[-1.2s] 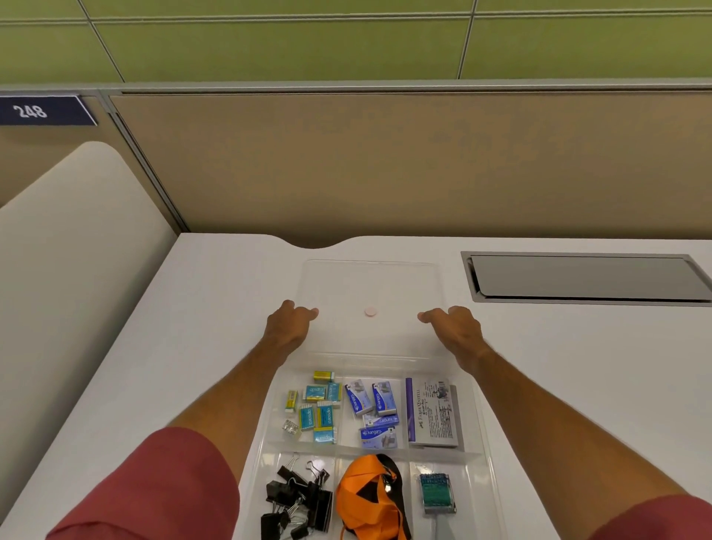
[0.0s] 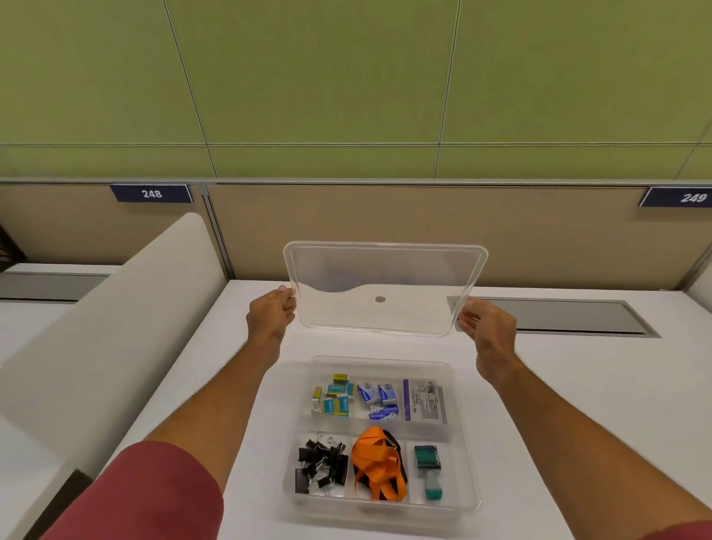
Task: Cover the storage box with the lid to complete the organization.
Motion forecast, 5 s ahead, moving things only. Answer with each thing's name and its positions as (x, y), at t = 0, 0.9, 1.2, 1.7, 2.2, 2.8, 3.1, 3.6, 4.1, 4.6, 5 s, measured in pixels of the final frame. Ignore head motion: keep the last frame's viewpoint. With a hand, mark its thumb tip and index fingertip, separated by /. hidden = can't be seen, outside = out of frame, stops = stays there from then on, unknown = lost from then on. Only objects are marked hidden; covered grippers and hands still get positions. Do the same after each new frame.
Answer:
clear plastic lid with orange dot: (383, 292) (379, 388) (381, 403) (378, 419) stops
left hand: (282, 289)/(293, 294) (294, 385)/(289, 376) (293, 401)/(291, 391) (294, 413)/(301, 415) (301, 415)/(293, 403) (302, 420)/(293, 403) (334, 444)/(313, 406) (342, 496)/(311, 411) (333, 498)/(304, 414) (299, 495)/(294, 421) (297, 497)/(292, 426)
right hand: (468, 306)/(462, 303) (467, 397)/(471, 404) (466, 408)/(467, 418) (465, 421)/(461, 433) (467, 422)/(464, 433) (463, 423)/(466, 412) (419, 456)/(454, 411) (411, 500)/(445, 417) (417, 502)/(444, 417) (461, 508)/(460, 428) (461, 511)/(459, 429)

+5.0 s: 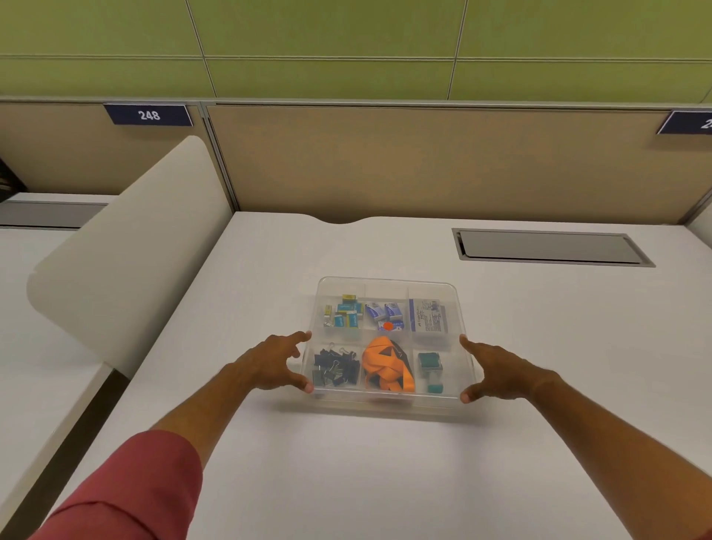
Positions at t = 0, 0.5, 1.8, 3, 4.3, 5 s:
left hand: (316, 387)/(307, 334) (308, 340)/(303, 339) (315, 309)/(311, 313) (324, 278)/(320, 283) (356, 270)/(337, 283) (356, 269)/(335, 277)
right hand: (459, 398)/(460, 337) (461, 345)/(468, 340) (453, 304)/(460, 316) (444, 279)/(451, 295) (414, 270)/(432, 288) (412, 272)/(429, 282)

